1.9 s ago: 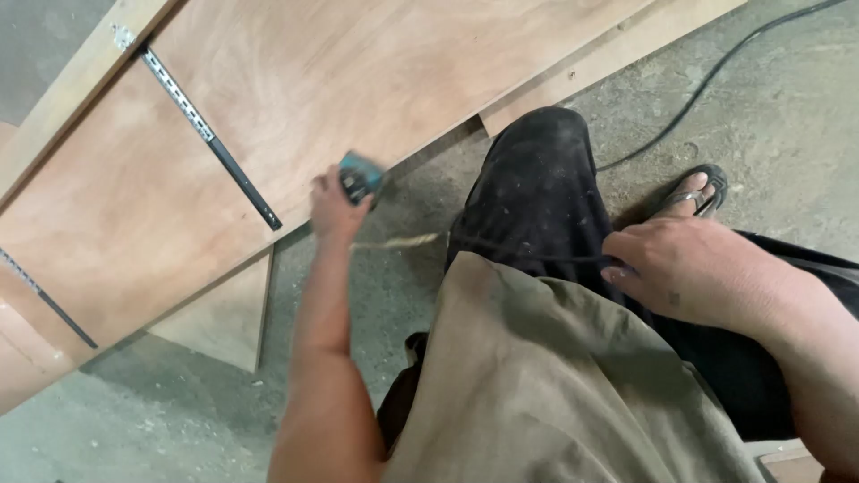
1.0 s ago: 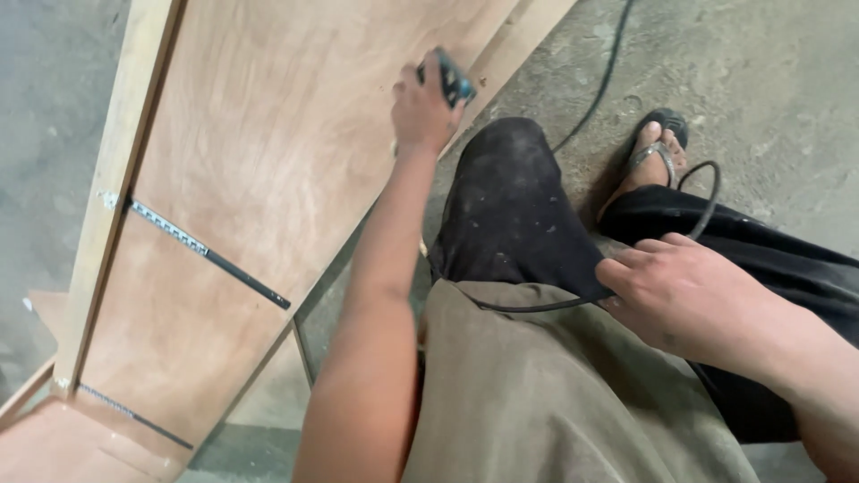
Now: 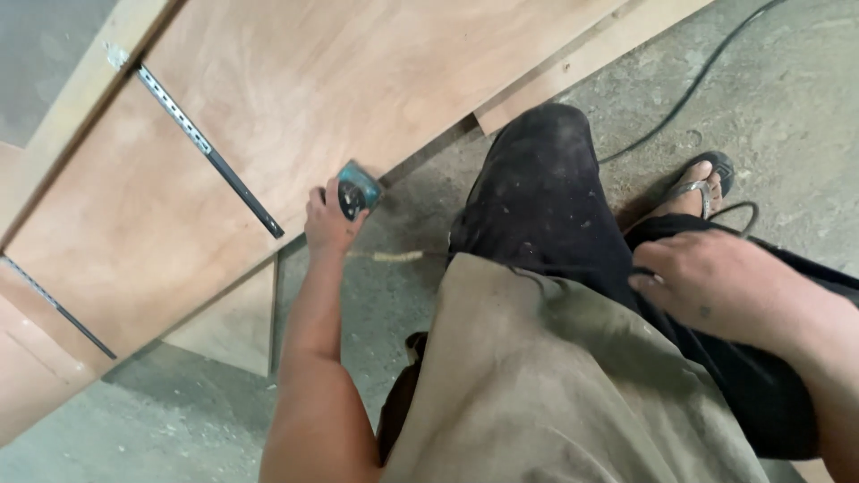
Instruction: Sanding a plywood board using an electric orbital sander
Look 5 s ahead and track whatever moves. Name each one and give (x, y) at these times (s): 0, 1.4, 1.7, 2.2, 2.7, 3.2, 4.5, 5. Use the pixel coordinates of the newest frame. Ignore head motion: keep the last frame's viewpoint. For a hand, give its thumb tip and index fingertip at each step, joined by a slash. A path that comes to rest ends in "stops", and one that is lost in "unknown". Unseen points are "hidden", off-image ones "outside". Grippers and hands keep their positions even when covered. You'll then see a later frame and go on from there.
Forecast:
teal orbital sander: (356, 190) (378, 176) (370, 170) (536, 48) outside outside (304, 227) (386, 168)
black power cord: (591, 268) (598, 269) (586, 275) (632, 286) (661, 303) (669, 296) (578, 212) (606, 208)
left hand: (366, 211)/(336, 182) (386, 199)/(364, 165) (378, 192)/(350, 156) (537, 73)/(526, 6) outside outside (317, 229)/(269, 230) (407, 180)/(378, 158)
right hand: (630, 285)/(656, 283) (636, 279)/(667, 280) (628, 287)/(657, 286) (666, 300)/(693, 297) (689, 318)/(711, 328) (696, 310)/(724, 320) (635, 207)/(660, 212) (675, 202)/(704, 210)

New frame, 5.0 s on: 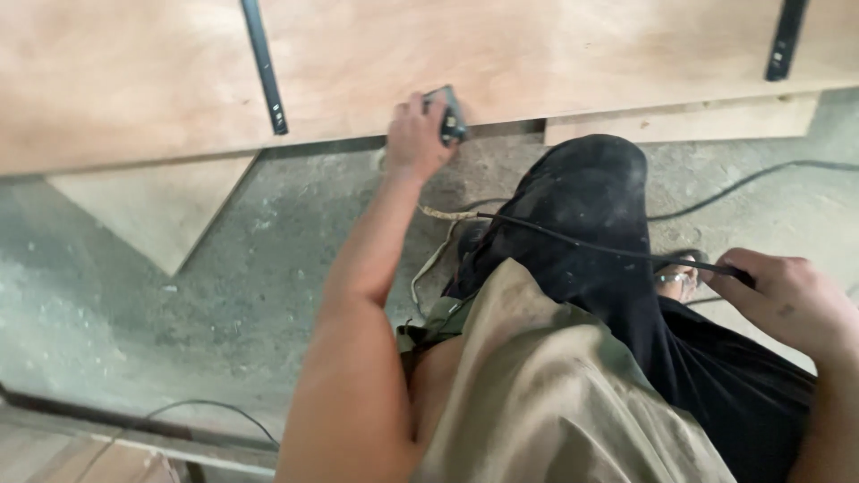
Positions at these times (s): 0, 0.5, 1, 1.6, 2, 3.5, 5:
teal orbital sander: (446, 115) (458, 102) (327, 127) (362, 123) (313, 142) (284, 154) (338, 129)
black power cord: (644, 256) (660, 259) (639, 244) (677, 224) (667, 230) (649, 250) (677, 215)
left hand: (459, 138)/(444, 101) (473, 123)/(457, 73) (336, 133)/(290, 111) (376, 129)/(328, 118) (322, 142)/(270, 137) (292, 154)/(239, 146) (356, 136)/(300, 111)
right hand: (712, 278)/(729, 294) (728, 280)/(739, 298) (693, 269)/(708, 289) (741, 247)/(759, 269) (726, 257)/(747, 281) (710, 277)/(739, 306) (727, 251)/(763, 288)

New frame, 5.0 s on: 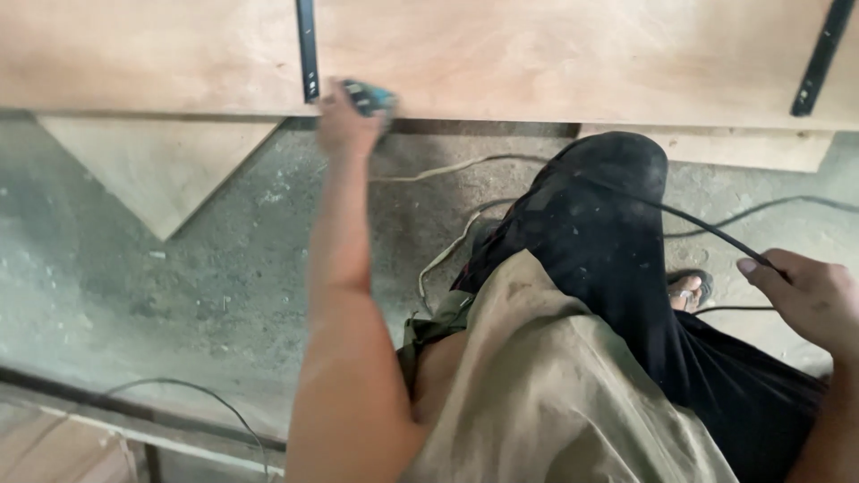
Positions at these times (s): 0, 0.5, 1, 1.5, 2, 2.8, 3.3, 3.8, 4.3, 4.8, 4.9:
teal orbital sander: (366, 102) (449, 106) (502, 96) (357, 101) (553, 98) (471, 86) (565, 80) (761, 94) (789, 94) (619, 50) (565, 43)
black power cord: (698, 223) (691, 239) (726, 205) (682, 281) (695, 301) (853, 403) (708, 391) (779, 400) outside (656, 258) (650, 275)
left hand: (383, 111)/(330, 78) (460, 125)/(429, 79) (506, 115)/(492, 69) (370, 111)/(324, 76) (551, 127)/(565, 71) (465, 110)/(470, 55) (555, 105)/(566, 43) (740, 118)/(786, 63) (773, 119)/(811, 61) (607, 72)/(622, 11) (552, 65)/(561, 3)
right hand: (745, 260)/(776, 298) (744, 274)/(774, 314) (779, 274)/(794, 316) (751, 313)/(756, 328) (759, 345)/(761, 363) outside/(653, 453) (631, 413)/(602, 356) (721, 433)/(717, 447) outside (644, 298)/(648, 302) (671, 304)/(673, 301)

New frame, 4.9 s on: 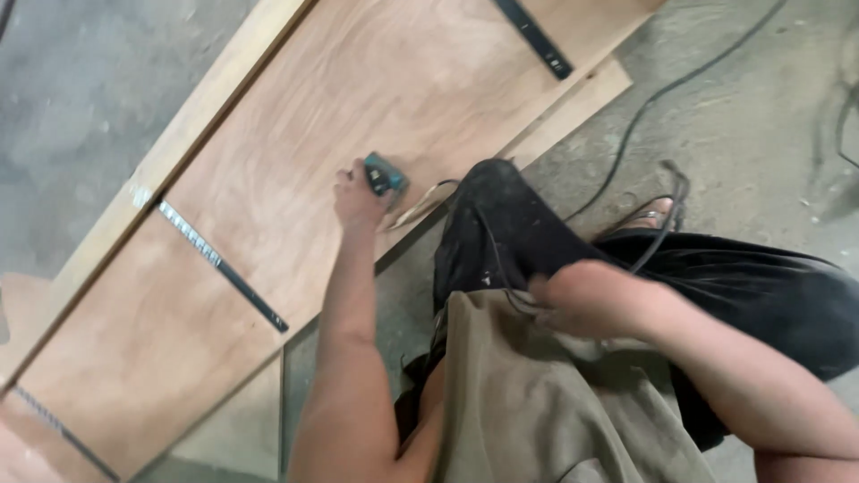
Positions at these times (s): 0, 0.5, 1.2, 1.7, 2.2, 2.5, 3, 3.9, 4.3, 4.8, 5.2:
teal orbital sander: (384, 177) (373, 186) (483, 57) (504, 31) (476, 88) (398, 166) (393, 170) (525, 52) (493, 98) (509, 85) (538, 68)
black power cord: (521, 306) (531, 304) (643, 227) (640, 228) (631, 224) (624, 251) (649, 243) (660, 235) (658, 228) (660, 237) (664, 234)
left hand: (389, 194)/(360, 163) (382, 204)/(347, 175) (486, 69)/(461, 27) (507, 43)/outside (479, 103)/(457, 61) (406, 185)/(374, 155) (402, 184)/(365, 153) (533, 61)/(507, 27) (498, 116)/(471, 79) (513, 103)/(486, 61) (538, 90)/(515, 48)
right hand: (547, 319)/(557, 307) (563, 299)/(570, 299) (572, 294)/(579, 300) (569, 291)/(575, 299) (561, 290)/(562, 293) (560, 329)/(566, 331) (570, 325)/(583, 319) (569, 291)/(587, 300) (578, 285)/(591, 293) (584, 291)/(595, 298) (585, 285)/(593, 290)

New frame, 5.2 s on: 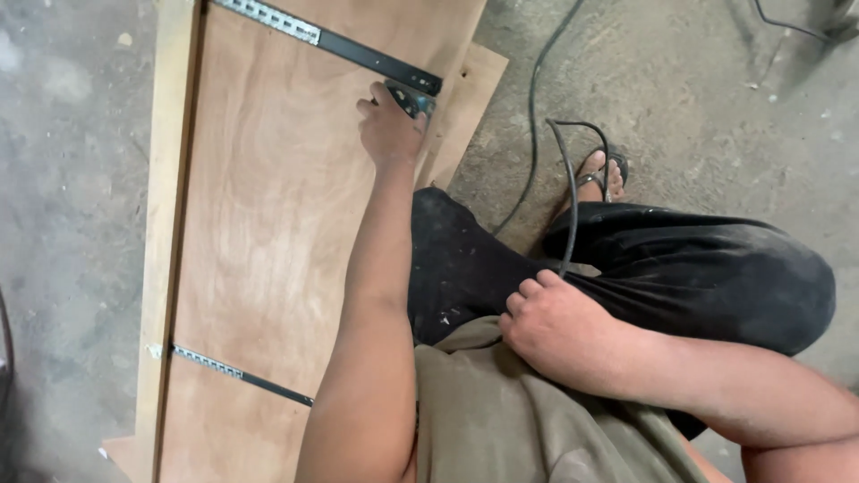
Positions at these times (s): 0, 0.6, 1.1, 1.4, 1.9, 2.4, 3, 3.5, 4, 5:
teal orbital sander: (411, 102) (374, 93) (418, 106) (362, 86) (316, 75) (336, 77) (412, 102) (367, 84) (309, 78) (332, 89)
black power cord: (569, 248) (568, 253) (566, 241) (567, 237) (568, 226) (561, 238) (556, 248) (560, 239) (561, 226) (556, 237)
left hand: (422, 120)/(378, 98) (387, 102)/(342, 79) (432, 113)/(391, 96) (372, 96)/(327, 73) (325, 80)/(275, 60) (346, 87)/(303, 61) (425, 99)/(387, 91) (384, 89)/(335, 73) (323, 84)/(273, 64) (341, 96)/(296, 76)
right hand: (511, 332)/(523, 330) (513, 331)/(527, 339) (514, 326)/(527, 331) (513, 320)/(527, 328) (511, 314)/(525, 320) (509, 319)/(522, 326) (506, 333)/(519, 339) (505, 325)/(518, 330) (506, 309)/(518, 316) (499, 315)/(510, 320)

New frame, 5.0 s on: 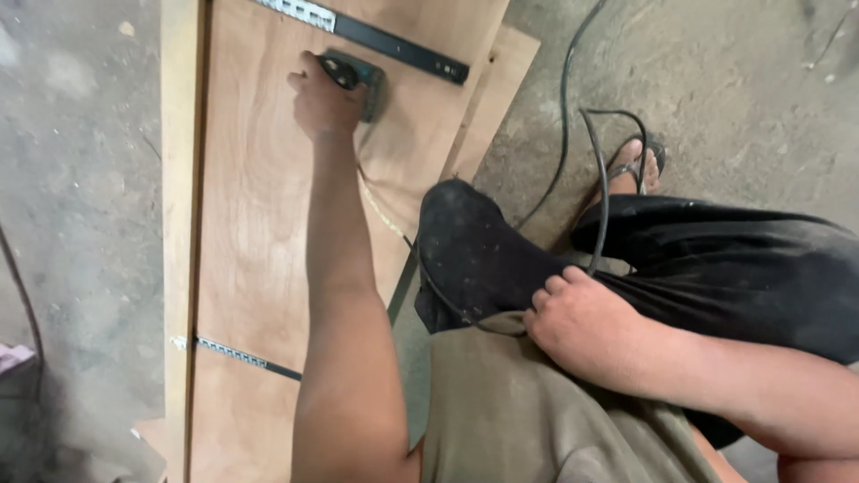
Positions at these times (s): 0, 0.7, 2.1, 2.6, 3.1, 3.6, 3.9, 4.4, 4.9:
teal orbital sander: (350, 78) (328, 280) (356, 154) (355, 271) (379, 161) (410, 103) (414, 96) (414, 88) (432, 132)
black power cord: (599, 244) (572, 242) (583, 237) (580, 248) (608, 248) (610, 245) (607, 245) (611, 250) (615, 252)
left hand: (360, 85)/(313, 65) (342, 294)/(303, 285) (366, 167)/(320, 146) (372, 286)/(329, 274) (395, 177)/(344, 155) (421, 118)/(381, 92) (426, 106)/(382, 87) (426, 101)/(378, 77) (445, 151)/(397, 123)
right hand: (537, 325)/(548, 329) (531, 335)/(552, 328) (527, 340)/(549, 327) (543, 344)/(555, 334) (550, 342)/(567, 333) (543, 342)/(567, 334) (542, 336)/(565, 332) (551, 331)/(567, 335) (556, 337)/(570, 333)

